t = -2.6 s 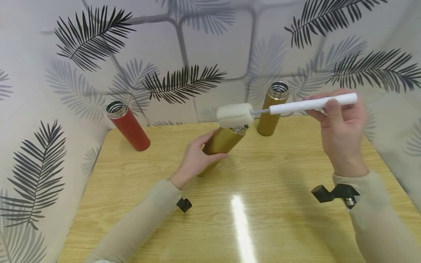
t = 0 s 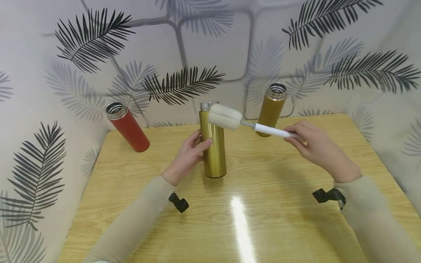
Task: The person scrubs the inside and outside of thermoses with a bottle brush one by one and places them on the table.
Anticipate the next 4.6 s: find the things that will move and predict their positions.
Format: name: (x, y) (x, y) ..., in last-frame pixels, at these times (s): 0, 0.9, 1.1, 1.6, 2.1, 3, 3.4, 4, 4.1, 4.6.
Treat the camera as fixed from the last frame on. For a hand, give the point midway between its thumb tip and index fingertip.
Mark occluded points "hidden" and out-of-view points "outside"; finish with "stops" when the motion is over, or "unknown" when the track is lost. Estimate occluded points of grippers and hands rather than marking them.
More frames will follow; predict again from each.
white sponge bottle brush: (257, 128) (255, 137) (252, 146) (252, 155) (254, 133) (252, 138) (250, 156) (253, 141) (253, 139) (256, 126)
gold thermos: (212, 141) (216, 140) (213, 137) (209, 131) (216, 141) (213, 137) (207, 130) (211, 132) (211, 133) (214, 142)
left hand: (211, 133) (211, 132) (208, 130) (205, 127) (213, 133) (211, 133) (203, 127) (206, 128) (206, 128) (213, 136)
right hand: (278, 136) (272, 142) (270, 148) (268, 152) (271, 137) (269, 143) (267, 154) (268, 143) (268, 141) (274, 132)

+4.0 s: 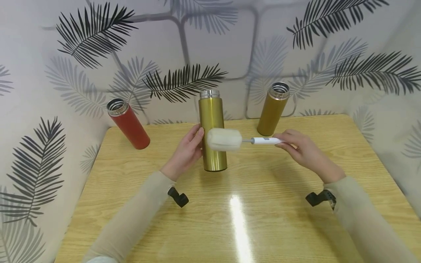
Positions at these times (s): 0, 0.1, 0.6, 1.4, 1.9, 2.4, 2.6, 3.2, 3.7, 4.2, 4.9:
white sponge bottle brush: (255, 140) (255, 139) (258, 125) (251, 147) (252, 155) (255, 135) (255, 132) (259, 119) (253, 137) (254, 154) (257, 134)
gold thermos: (212, 131) (213, 131) (215, 140) (209, 130) (206, 125) (214, 133) (214, 136) (217, 135) (213, 128) (208, 123) (214, 132)
left hand: (207, 126) (207, 126) (214, 135) (208, 128) (203, 123) (209, 128) (213, 131) (216, 131) (210, 128) (206, 125) (211, 130)
right hand: (269, 142) (270, 140) (275, 131) (268, 148) (268, 152) (271, 138) (273, 135) (275, 127) (268, 141) (269, 152) (272, 137)

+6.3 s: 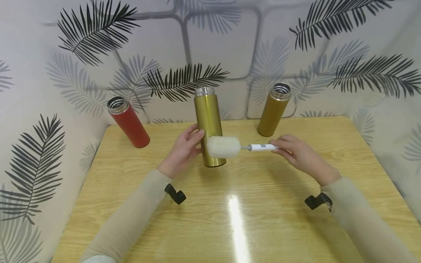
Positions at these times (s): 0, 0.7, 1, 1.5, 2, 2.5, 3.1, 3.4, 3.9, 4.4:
white sponge bottle brush: (252, 148) (254, 149) (255, 137) (260, 122) (254, 140) (255, 155) (257, 136) (259, 126) (256, 129) (253, 150)
gold thermos: (210, 126) (213, 129) (215, 134) (217, 139) (214, 130) (209, 124) (216, 132) (216, 135) (216, 137) (209, 130)
left hand: (207, 128) (207, 129) (212, 134) (215, 139) (212, 130) (205, 127) (212, 134) (216, 136) (215, 136) (209, 130)
right hand: (269, 147) (269, 147) (270, 140) (274, 130) (269, 143) (269, 153) (271, 139) (274, 132) (268, 137) (265, 152)

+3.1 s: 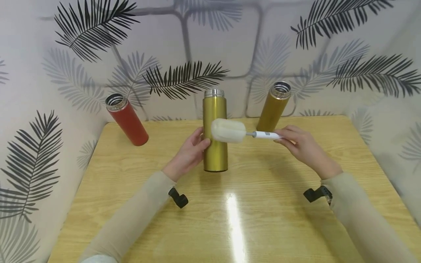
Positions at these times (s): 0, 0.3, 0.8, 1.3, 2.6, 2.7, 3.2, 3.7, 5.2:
white sponge bottle brush: (257, 134) (259, 124) (255, 128) (252, 149) (254, 145) (251, 144) (251, 149) (246, 151) (258, 146)
gold thermos: (215, 131) (216, 134) (215, 135) (209, 128) (201, 121) (202, 120) (200, 121) (202, 119) (159, 117)
left hand: (212, 133) (215, 135) (214, 134) (209, 129) (203, 123) (205, 124) (203, 124) (206, 124) (166, 122)
right hand: (271, 138) (274, 130) (267, 135) (264, 151) (271, 146) (268, 146) (267, 150) (262, 150) (277, 153)

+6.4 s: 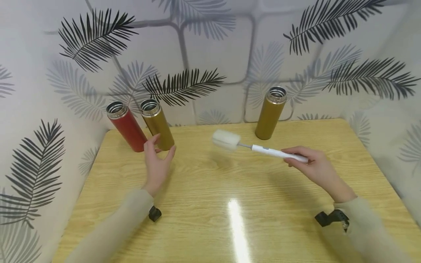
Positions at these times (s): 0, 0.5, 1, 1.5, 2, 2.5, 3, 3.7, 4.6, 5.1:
white sponge bottle brush: (259, 149) (288, 151) (311, 155) (318, 161) (317, 161) (316, 160) (309, 159) (300, 154) (313, 120) (292, 112)
gold thermos: (270, 113) (270, 113) (270, 113) (270, 113) (270, 113) (269, 114) (251, 122) (229, 150) (228, 155) (228, 156)
left hand: (173, 140) (205, 146) (239, 130) (257, 119) (267, 109) (268, 111) (252, 118) (231, 144) (230, 151) (230, 151)
right hand: (280, 155) (311, 148) (332, 143) (339, 146) (337, 146) (336, 145) (331, 142) (321, 139) (346, 105) (330, 91)

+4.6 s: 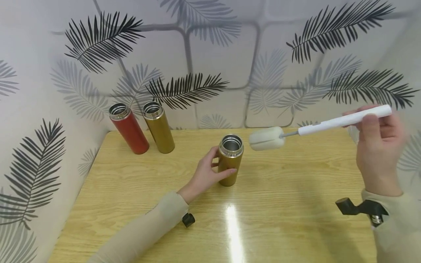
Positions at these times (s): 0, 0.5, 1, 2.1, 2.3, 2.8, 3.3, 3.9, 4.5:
white sponge bottle brush: (316, 127) (295, 119) (272, 117) (265, 121) (266, 122) (263, 128) (249, 137) (248, 138) (246, 139)
gold thermos: (230, 160) (229, 161) (229, 161) (224, 152) (222, 151) (225, 150) (232, 145) (231, 148) (229, 149)
left hand: (231, 156) (231, 156) (231, 157) (228, 153) (226, 151) (226, 150) (232, 146) (229, 149) (228, 151)
right hand: (348, 114) (334, 100) (295, 94) (281, 99) (286, 103) (283, 112) (260, 125) stops

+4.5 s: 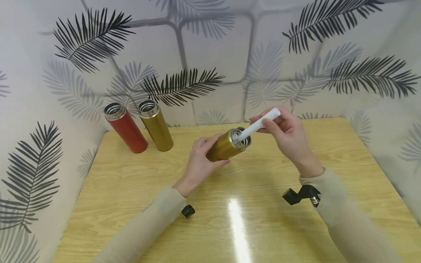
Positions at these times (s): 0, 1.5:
white sponge bottle brush: (244, 134) (270, 122)
right hand: (260, 120) (291, 104)

